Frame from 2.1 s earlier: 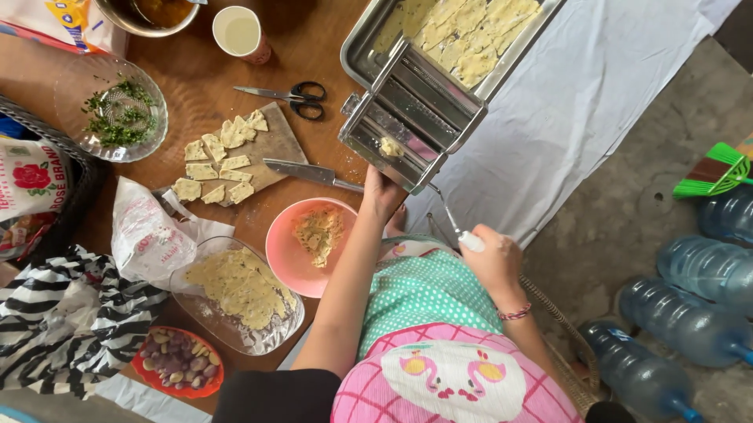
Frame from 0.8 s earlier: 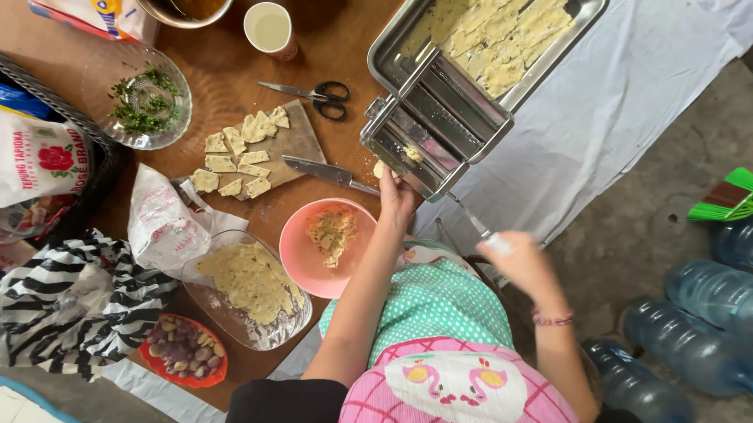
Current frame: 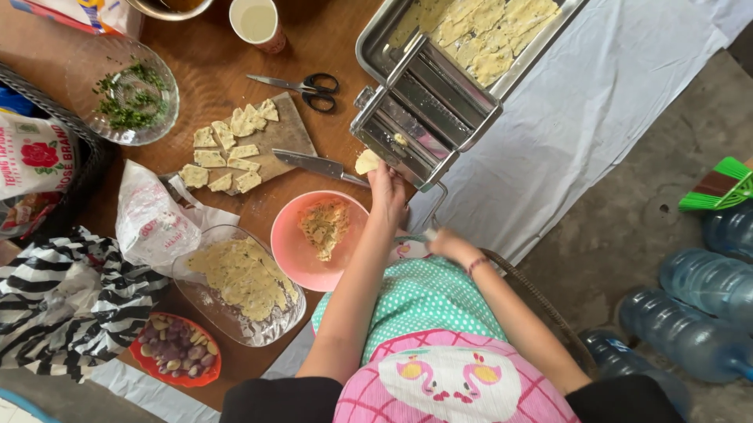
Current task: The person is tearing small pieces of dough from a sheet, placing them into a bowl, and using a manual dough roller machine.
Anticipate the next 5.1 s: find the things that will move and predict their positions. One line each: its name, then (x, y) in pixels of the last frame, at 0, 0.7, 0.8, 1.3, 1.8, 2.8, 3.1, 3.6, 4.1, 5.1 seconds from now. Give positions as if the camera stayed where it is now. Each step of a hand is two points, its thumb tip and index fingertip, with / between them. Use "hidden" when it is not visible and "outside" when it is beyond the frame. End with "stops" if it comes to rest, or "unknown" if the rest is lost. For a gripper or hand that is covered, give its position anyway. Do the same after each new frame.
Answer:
pasta machine crank handle: (433, 211) (463, 173) (446, 193) (435, 194) stops
rolled dough strip: (368, 162) (351, 164) (348, 166) (345, 185) (288, 196) (287, 156) stops
kitchen knife: (321, 167) (321, 167) (321, 167) (321, 167) (321, 167) (321, 167) (321, 170) (353, 175) (325, 162) (340, 171)
left hand: (387, 153)/(380, 160) (372, 150)/(353, 156) (365, 153)/(348, 156) (346, 186)/(339, 178) (272, 219)/(269, 205) (275, 185)/(271, 182) (272, 183)/(266, 178) stops
right hand: (424, 252)/(435, 251) (472, 175)/(477, 179) (432, 209)/(442, 204) (388, 207)/(366, 206) (307, 173)/(308, 167) (310, 164)/(317, 146) (337, 187)/(333, 160) (360, 192)/(367, 186) (325, 168)/(345, 169) (348, 183)/(368, 184)

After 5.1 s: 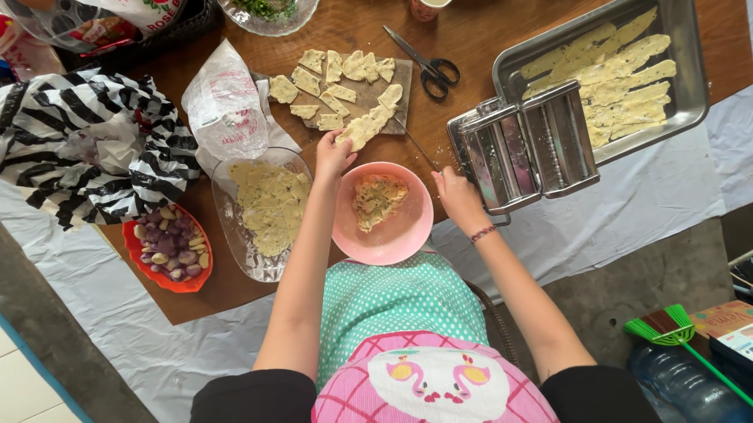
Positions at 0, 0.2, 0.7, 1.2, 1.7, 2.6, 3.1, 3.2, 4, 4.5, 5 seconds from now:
kitchen knife: (428, 161) (424, 159) (395, 139) (416, 162) (432, 150) (383, 131) (399, 148) (402, 152) (412, 149) (383, 143) (383, 141)
left hand: (348, 140)/(342, 129) (348, 141)/(342, 130) (352, 144)/(346, 132) (347, 139)/(341, 126) (358, 115)/(356, 105) (357, 123)/(353, 123) (354, 122)/(352, 122) (355, 124)/(352, 123) (357, 129)/(347, 119) (355, 133)/(341, 123) (353, 131)/(342, 124)
right hand: (431, 175)/(444, 185) (427, 173)/(438, 182) (405, 156)/(421, 161) (428, 186)/(443, 196) (441, 173)/(448, 191) (400, 150)/(414, 158) (416, 171)/(431, 178) (419, 178)/(435, 185) (425, 166)/(434, 181) (401, 157)/(418, 164) (404, 158)/(420, 161)

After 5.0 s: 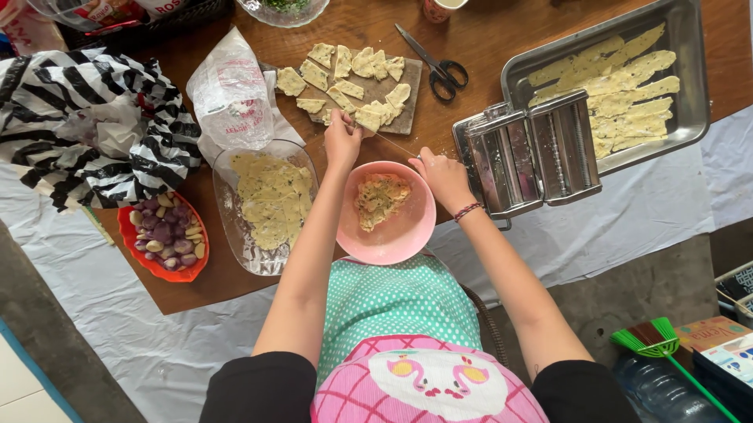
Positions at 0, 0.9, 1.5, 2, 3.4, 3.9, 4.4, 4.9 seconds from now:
rolled dough strip: (367, 119) (364, 122) (384, 123) (377, 137) (317, 168) (329, 160) (337, 134) (361, 118)
kitchen knife: (395, 143) (429, 162) (397, 119) stops
left hand: (360, 131)/(349, 123) (355, 127)/(355, 117) (375, 129)/(383, 115) (379, 140)/(379, 134) (335, 175)/(325, 160) (338, 163)/(335, 149) (344, 135)/(338, 124) (355, 121)/(352, 109)
right hand: (411, 160)/(427, 165) (435, 183)/(441, 187) (414, 107)/(393, 123) (380, 135)/(380, 133) (381, 86)/(369, 80) (366, 78)/(350, 69) (336, 140)/(332, 127) (362, 127)/(360, 114)

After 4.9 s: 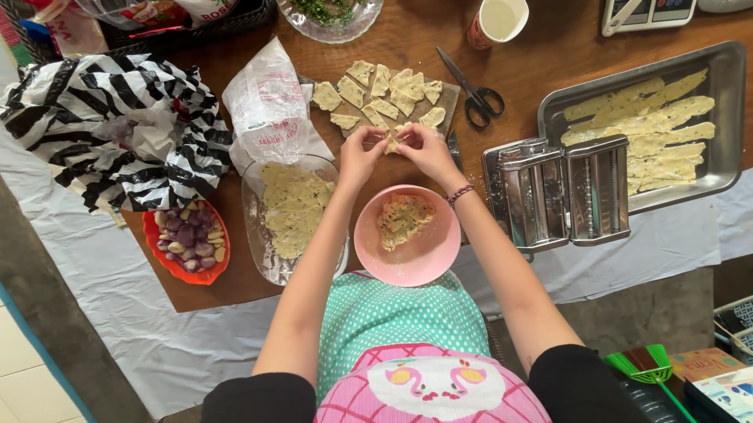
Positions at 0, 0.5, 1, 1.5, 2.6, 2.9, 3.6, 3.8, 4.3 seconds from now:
small cut dough piece: hidden (437, 117) (437, 117) (437, 117) (436, 116) (438, 115) (451, 95) (449, 95) (454, 89)
small cut dough piece: hidden hidden (422, 135) (422, 135) (419, 137) (421, 119) (435, 120) stops
left hand: (388, 142)/(386, 130) (387, 136)/(383, 132) (410, 143)/(410, 127) (409, 142)/(412, 131) (356, 110)/(355, 94) (378, 127)/(380, 111) (389, 129)/(391, 116) stops
right hand: (394, 149)/(393, 135) (414, 136)/(412, 126) (431, 132)/(432, 127) (434, 137)/(436, 130) (426, 148)/(414, 125) (423, 145)/(421, 140) (449, 97)/(451, 92) (448, 98)/(453, 91) (434, 122)/(440, 105)

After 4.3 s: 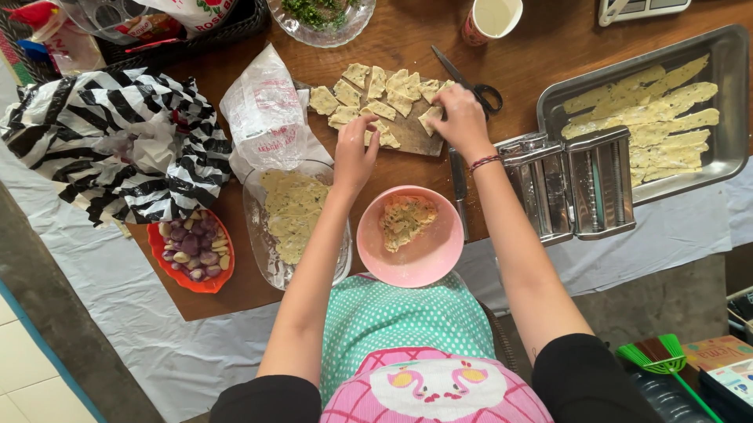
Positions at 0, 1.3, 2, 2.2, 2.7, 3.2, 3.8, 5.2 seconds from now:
small cut dough piece: (429, 119) (398, 123) (405, 126) stops
small dough lump: hidden hidden hidden hidden hidden hidden (419, 232) (466, 253)
left hand: (378, 133)/(378, 119) (372, 144)/(373, 130) (406, 190)/(402, 179) (428, 225)/(420, 211) (434, 225)/(439, 221) (425, 216)/(428, 209) (424, 238)/(428, 226) (468, 248)/(467, 237)
right hand: (428, 122)/(434, 104) (393, 123)/(394, 113) (414, 132)/(426, 116) (442, 155)/(452, 148) (459, 240)/(465, 234) (444, 262)/(446, 243) (414, 251)/(423, 217) (454, 268)/(468, 232)

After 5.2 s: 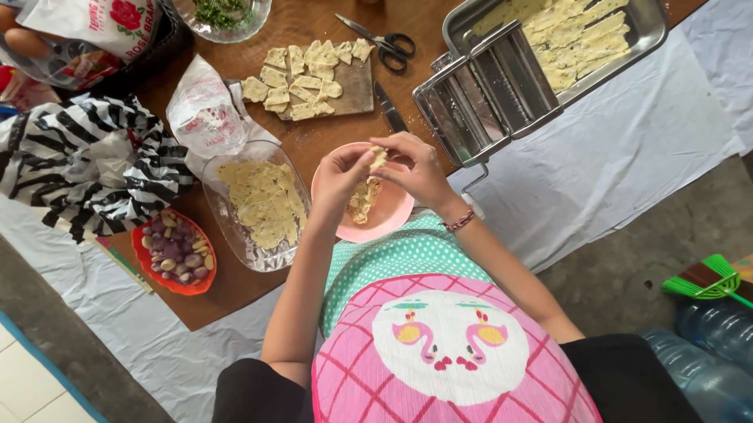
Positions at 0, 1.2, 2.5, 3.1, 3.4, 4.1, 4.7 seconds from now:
small dough lump: (378, 159) (400, 179) (397, 174) (397, 182) (401, 173) (401, 183) (408, 174)
left hand: (377, 153)/(379, 147) (401, 175)/(401, 173) (412, 176)/(400, 198) (410, 187)/(388, 204) (403, 183)/(398, 161) (393, 161)/(400, 173) (416, 189)/(409, 175)
right hand: (369, 174)/(370, 137) (393, 196)/(395, 165) (406, 165)/(411, 198) (414, 168)/(409, 205) (412, 172)/(410, 198) (411, 176)/(412, 198) (417, 163)/(419, 188)

